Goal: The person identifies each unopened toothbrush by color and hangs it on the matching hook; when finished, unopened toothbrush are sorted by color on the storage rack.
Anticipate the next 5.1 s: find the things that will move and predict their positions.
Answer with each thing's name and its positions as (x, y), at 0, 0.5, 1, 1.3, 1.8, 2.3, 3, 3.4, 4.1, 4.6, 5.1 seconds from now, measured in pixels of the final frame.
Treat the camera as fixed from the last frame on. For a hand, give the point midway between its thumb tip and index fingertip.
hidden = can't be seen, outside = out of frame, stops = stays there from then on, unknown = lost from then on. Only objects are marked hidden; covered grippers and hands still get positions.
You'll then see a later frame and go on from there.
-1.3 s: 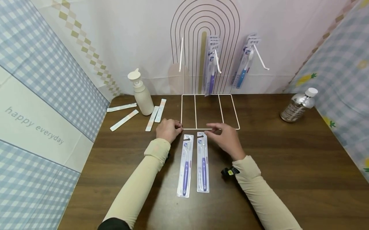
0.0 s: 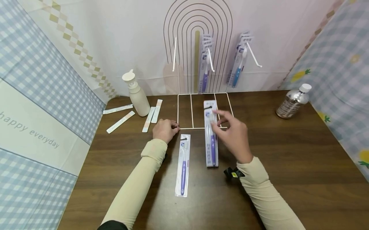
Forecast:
packaged purple toothbrush: (212, 134) (217, 103) (209, 96) (208, 82) (207, 75) stops
packaged purple toothbrush: (183, 165) (183, 165) (183, 165) (183, 165) (183, 165) (183, 165) (183, 165) (183, 165) (191, 154) (211, 107) (211, 100)
right hand: (214, 118) (222, 86) (214, 80) (213, 69) (213, 65) (201, 106) (188, 142) (186, 145) (195, 133) (218, 92) (217, 83)

